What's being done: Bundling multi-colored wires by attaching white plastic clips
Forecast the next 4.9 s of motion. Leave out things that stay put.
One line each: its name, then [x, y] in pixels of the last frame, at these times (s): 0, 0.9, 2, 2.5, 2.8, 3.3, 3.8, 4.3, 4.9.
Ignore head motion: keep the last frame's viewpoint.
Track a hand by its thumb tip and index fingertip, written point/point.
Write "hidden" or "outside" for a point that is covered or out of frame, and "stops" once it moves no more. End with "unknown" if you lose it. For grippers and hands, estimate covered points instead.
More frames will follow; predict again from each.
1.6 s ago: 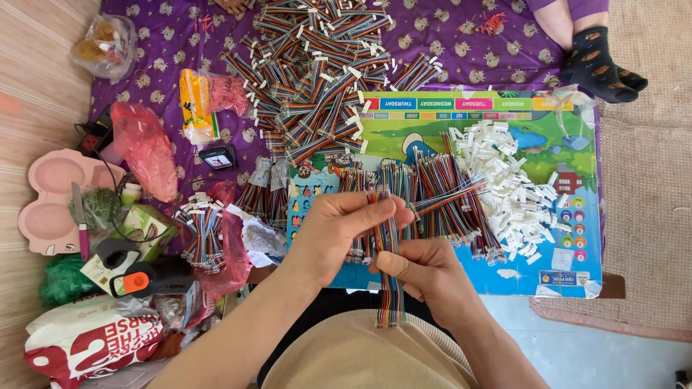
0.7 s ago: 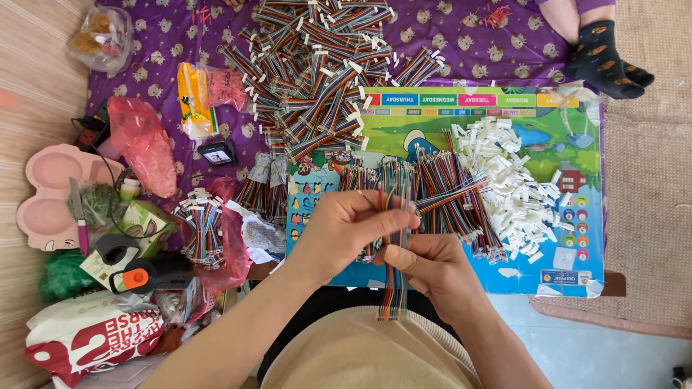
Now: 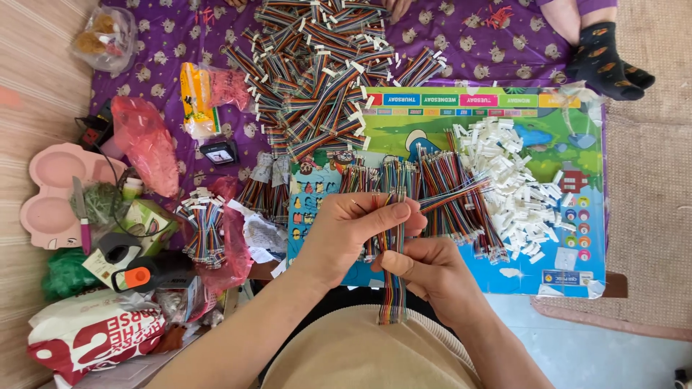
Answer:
multi-colored ribbon wire strip: [394, 257] [381, 264] [386, 269] [374, 219] [369, 190] [363, 191] [364, 231] [360, 240] [348, 237]
left hand: [406, 209]/[417, 211] [411, 224]/[421, 232] [426, 239]/[430, 250] [385, 162]/[399, 173] [371, 140]/[387, 143] [412, 240]/[439, 227] [370, 188]/[412, 215] [348, 147]/[357, 177] [334, 140]/[361, 143]
right hand: [385, 256]/[374, 271] [443, 199]/[424, 199] [415, 203]/[407, 203] [371, 284]/[359, 286] [377, 258]/[405, 291] [395, 247]/[409, 273] [393, 286]/[385, 301] [384, 289]/[381, 307] [387, 292]/[392, 311]

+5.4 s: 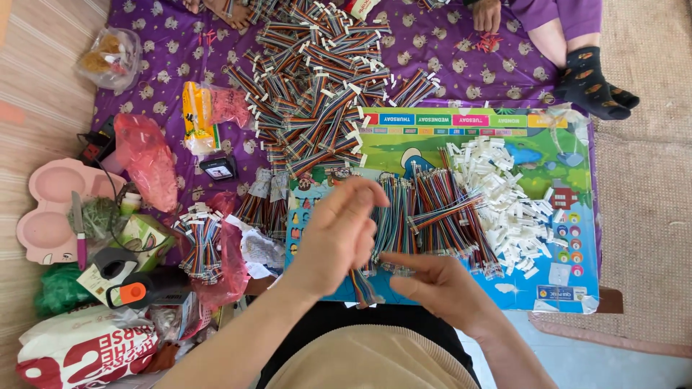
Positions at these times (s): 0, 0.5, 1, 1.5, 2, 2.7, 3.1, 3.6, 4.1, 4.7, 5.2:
multi-colored ribbon wire strip: [355, 259] [380, 271] [388, 272] [374, 281] [376, 283] [375, 284] [376, 287] [379, 285] [377, 281] [373, 272] [369, 271]
left hand: [367, 192]/[385, 207] [361, 184]/[407, 157] [401, 240]/[414, 238] [407, 251]/[410, 265] [409, 253]/[412, 269] [407, 249]/[415, 260] [413, 258]/[417, 271] [415, 259]/[417, 276] [415, 253]/[420, 270] [406, 238]/[413, 245] [407, 241]/[414, 246]
right hand: [393, 280]/[378, 260] [373, 280]/[366, 296] [380, 274]/[373, 290] [435, 226]/[412, 221] [426, 223]/[402, 223] [419, 228]/[418, 217] [418, 229]/[408, 226] [426, 229]/[412, 226] [427, 225]/[411, 226] [428, 221]/[412, 218] [423, 220]/[406, 215]

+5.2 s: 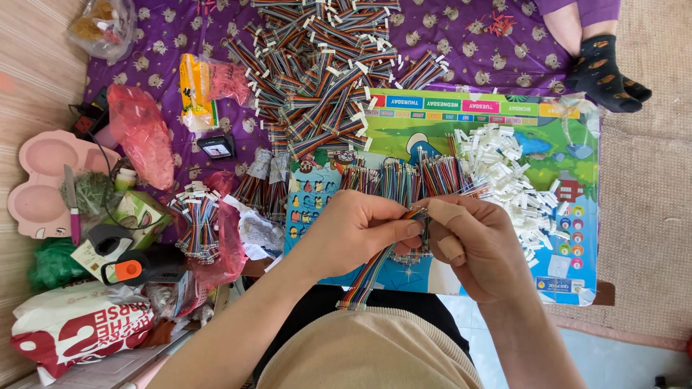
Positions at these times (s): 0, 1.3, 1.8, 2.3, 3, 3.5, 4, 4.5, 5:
multi-colored ribbon wire strip: [374, 259] [371, 274] [366, 273] [368, 278] [370, 279] [370, 278] [367, 284] [364, 279] [363, 275]
left hand: [416, 230]/[422, 236] [412, 242]/[417, 245] [409, 240]/[414, 247] [411, 250]/[419, 248] [406, 249]/[414, 255] [406, 246]/[416, 249] [403, 251]/[410, 258] [400, 245]/[407, 253] [400, 242]/[406, 247]
right hand: [432, 209]/[415, 203] [419, 208]/[403, 206] [420, 211]/[408, 209] [415, 216]/[410, 214] [410, 215]/[400, 213] [425, 209]/[405, 211] [409, 211]/[396, 212] [421, 210]/[403, 218] [425, 208]/[411, 230]

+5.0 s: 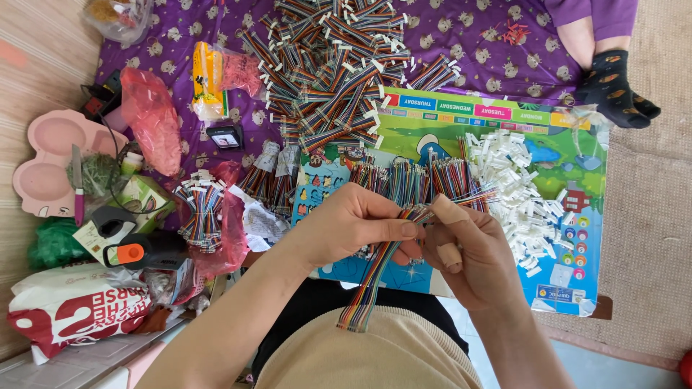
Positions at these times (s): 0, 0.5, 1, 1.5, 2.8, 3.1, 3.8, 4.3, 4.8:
multi-colored ribbon wire strip: [375, 268] [378, 272] [380, 256] [376, 255] [398, 233] [401, 229] [365, 251] [352, 259] [350, 247]
left hand: [415, 236]/[421, 242] [416, 237]/[420, 243] [427, 217]/[431, 221] [420, 212]/[432, 217] [365, 277]/[388, 247] [369, 254]/[382, 234] [409, 217]/[416, 214] [400, 224]/[404, 230] [393, 225]/[399, 230]
right hand: [440, 206]/[424, 227] [440, 201]/[415, 212] [429, 179]/[416, 178] [425, 180]/[411, 183] [445, 174]/[436, 179] [456, 174]/[445, 181] [415, 196]/[404, 199] [406, 197]/[391, 197] [414, 214]/[397, 210]

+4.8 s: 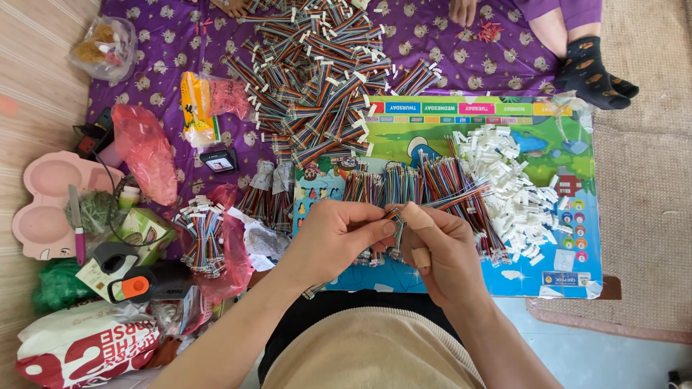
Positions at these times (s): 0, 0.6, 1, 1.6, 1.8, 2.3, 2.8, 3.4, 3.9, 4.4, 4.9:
multi-colored ribbon wire strip: [351, 253] [348, 258] [359, 253] [342, 250] [347, 259] [354, 268] [334, 264] [334, 262] [332, 258] [330, 259] [330, 264]
white plastic connector clip: hidden hidden hidden [413, 230] [403, 231] [392, 229] [400, 257] [399, 254] [396, 249] stops
small handful of white plastic clips: hidden hidden hidden [424, 254] [423, 261] [416, 260] [432, 272] [431, 269] [429, 249] stops
left hand: [390, 226]/[397, 231] [391, 229]/[398, 236] [393, 230]/[400, 230] [380, 239]/[386, 239] [388, 256]/[393, 258] [396, 249]/[403, 246] [382, 265]/[385, 267] [384, 261]/[388, 260] [381, 256]/[384, 258] stops
right hand: [410, 214]/[394, 211] [404, 213]/[393, 204] [408, 210]/[394, 207] [415, 238]/[401, 213] [412, 235]/[393, 215] [405, 233]/[397, 217] [411, 259]/[396, 250] [413, 256]/[397, 243] [407, 255]/[395, 242] [401, 252]/[392, 246] [394, 252]/[391, 246]

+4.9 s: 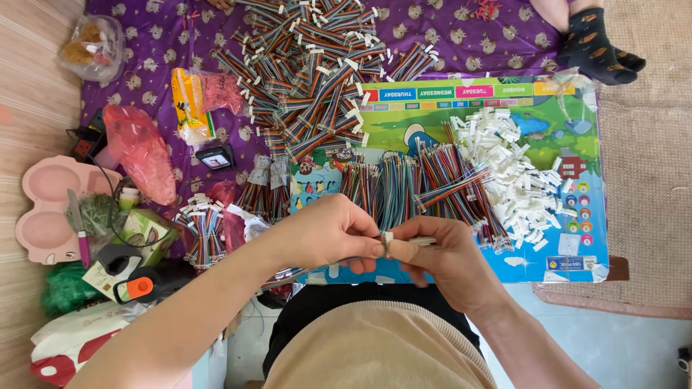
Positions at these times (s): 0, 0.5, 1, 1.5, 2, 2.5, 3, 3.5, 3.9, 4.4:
multi-colored ribbon wire strip: [324, 263] [330, 258] [337, 245] hidden hidden hidden hidden hidden hidden hidden
multi-colored ribbon wire strip: [453, 187] [453, 187] [453, 187] [453, 187] [456, 195] [409, 175] [441, 184] [424, 174] [404, 182] [399, 188]
small handful of white plastic clips: [425, 241] [426, 245] [425, 236] [498, 224] [445, 245] [441, 256] [440, 249] [439, 241] [439, 243] [433, 248]
left hand: [377, 252]/[381, 259] [379, 249]/[362, 267] [380, 235]/[368, 255] [383, 156]/[381, 140] [433, 227]/[421, 207] [424, 208]/[406, 216] [417, 220]/[437, 213] [425, 224]/[432, 216] [421, 212]/[425, 201] [414, 197]/[421, 193]
right hand: [390, 247]/[386, 241] [391, 247]/[394, 249] [393, 238]/[393, 234] [498, 196]/[484, 195] [437, 212]/[424, 223] [430, 222]/[409, 244] [414, 236]/[422, 251] [402, 236]/[410, 253] [404, 240]/[413, 255] [401, 245]/[413, 260]

